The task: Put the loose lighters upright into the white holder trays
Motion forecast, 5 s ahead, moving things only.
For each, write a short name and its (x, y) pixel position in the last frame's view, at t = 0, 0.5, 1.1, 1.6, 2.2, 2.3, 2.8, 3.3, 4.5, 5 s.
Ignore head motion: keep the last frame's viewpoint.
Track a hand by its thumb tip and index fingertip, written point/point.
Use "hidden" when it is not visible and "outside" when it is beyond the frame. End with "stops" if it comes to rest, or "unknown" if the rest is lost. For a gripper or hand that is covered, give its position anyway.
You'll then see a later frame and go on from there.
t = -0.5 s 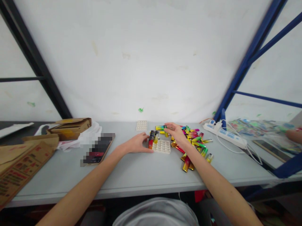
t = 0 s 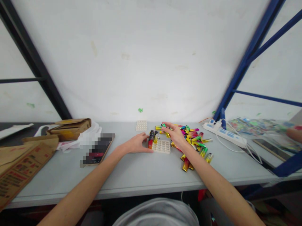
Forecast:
green and gold lighter: (166, 129) (166, 129) (168, 132) (166, 133) (162, 134) (160, 136) (156, 139) stops
blue and gold lighter: (159, 128) (159, 128) (159, 128) (159, 128) (159, 128) (159, 128) (159, 128) (159, 128) (161, 128) (168, 128)
right hand: (162, 128)/(162, 123) (161, 127)/(162, 130) (162, 130)/(167, 136) (162, 133)/(165, 138) (157, 132)/(157, 135) (156, 133)/(156, 134) (154, 137)/(155, 135) (154, 137)/(156, 136) (161, 131)/(161, 127) (163, 125)/(166, 128)

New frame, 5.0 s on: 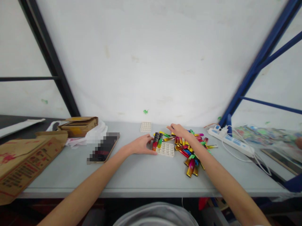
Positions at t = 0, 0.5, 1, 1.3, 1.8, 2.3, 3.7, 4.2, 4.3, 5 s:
blue and gold lighter: (172, 131) (171, 127) (172, 129) (171, 133) (171, 133) (165, 137) (159, 143) stops
green and gold lighter: hidden (163, 133) (163, 133) (163, 133) (163, 133) hidden (164, 133) (171, 128) (171, 128) (172, 131)
right hand: (168, 128)/(170, 131) (169, 125)/(171, 130) (166, 127)/(168, 134) (165, 131)/(170, 138) (165, 132)/(169, 139) (160, 138)/(163, 142) (166, 136)/(164, 132) (170, 125)/(169, 124) (171, 124)/(169, 124) (167, 130)/(170, 137)

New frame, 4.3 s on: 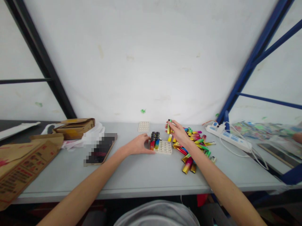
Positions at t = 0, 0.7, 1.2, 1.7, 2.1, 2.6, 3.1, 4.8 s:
white holder tray: (162, 148) (163, 147) (163, 147) (163, 147) (162, 150) (162, 150) (161, 147) (156, 146)
green and gold lighter: (169, 127) (170, 130) (170, 131) (165, 136) (159, 145) (159, 145) (155, 144) (155, 144)
silver and gold lighter: hidden hidden hidden hidden hidden hidden (167, 136) (164, 129)
left hand: (155, 154)/(151, 145) (156, 153)/(152, 144) (156, 153)/(152, 144) (156, 153)/(152, 143) (156, 153)/(153, 144) (156, 154)/(152, 144) (154, 153)/(150, 145) (149, 153)/(148, 140)
right hand: (169, 123)/(167, 123) (165, 129)/(168, 136) (165, 129)/(168, 137) (161, 132)/(163, 136) (157, 146)/(158, 146) (155, 144)/(163, 147) (167, 137)/(164, 135) (166, 126)/(164, 123)

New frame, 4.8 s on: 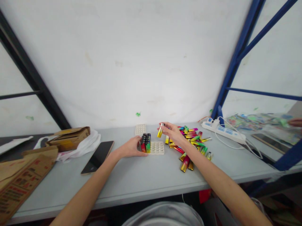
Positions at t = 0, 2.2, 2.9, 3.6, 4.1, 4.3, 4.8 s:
silver and gold lighter: (160, 131) (164, 135) (157, 138) (154, 139) stops
right hand: (161, 127)/(159, 125) (161, 132)/(164, 139) (155, 134)/(157, 133) (159, 136)/(158, 135) (162, 135)/(163, 136) (161, 136)/(163, 134) (162, 130)/(161, 128)

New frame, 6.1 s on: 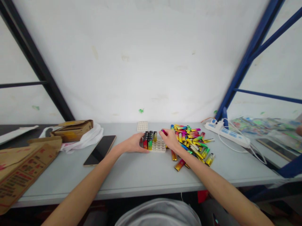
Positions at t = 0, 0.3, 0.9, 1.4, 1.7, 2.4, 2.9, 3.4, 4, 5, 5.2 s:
magenta and gold lighter: (165, 132) (168, 129) (156, 138) (156, 138) (155, 138) (155, 138) (155, 138) (155, 138) (155, 138) hidden hidden
silver and gold lighter: (168, 144) (168, 144) (168, 144) (168, 144) (168, 144) (167, 136) (168, 128) (166, 132) (166, 133) (155, 140) (154, 140)
right hand: (160, 131)/(164, 137) (162, 126)/(164, 132) (155, 137)/(154, 134) (156, 136)/(155, 133) (159, 132)/(157, 129) (165, 137)/(165, 133) (163, 126)/(163, 130) (161, 132)/(167, 137) (161, 132)/(166, 137) (155, 138)/(155, 137) (156, 137)/(156, 138)

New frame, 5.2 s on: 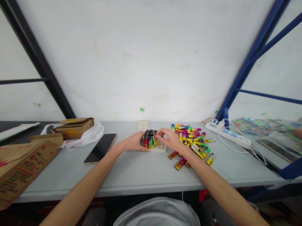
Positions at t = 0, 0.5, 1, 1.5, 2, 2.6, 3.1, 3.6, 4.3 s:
magenta and gold lighter: hidden hidden hidden hidden hidden hidden (174, 134) (174, 133) (167, 127)
right hand: (156, 136)/(156, 137) (155, 138)/(155, 133) (156, 136)/(156, 133) (156, 135)/(157, 133) (156, 136)/(157, 133) (156, 135)/(157, 134) (174, 128)/(173, 128) (171, 133)/(173, 132) (162, 126)/(163, 130)

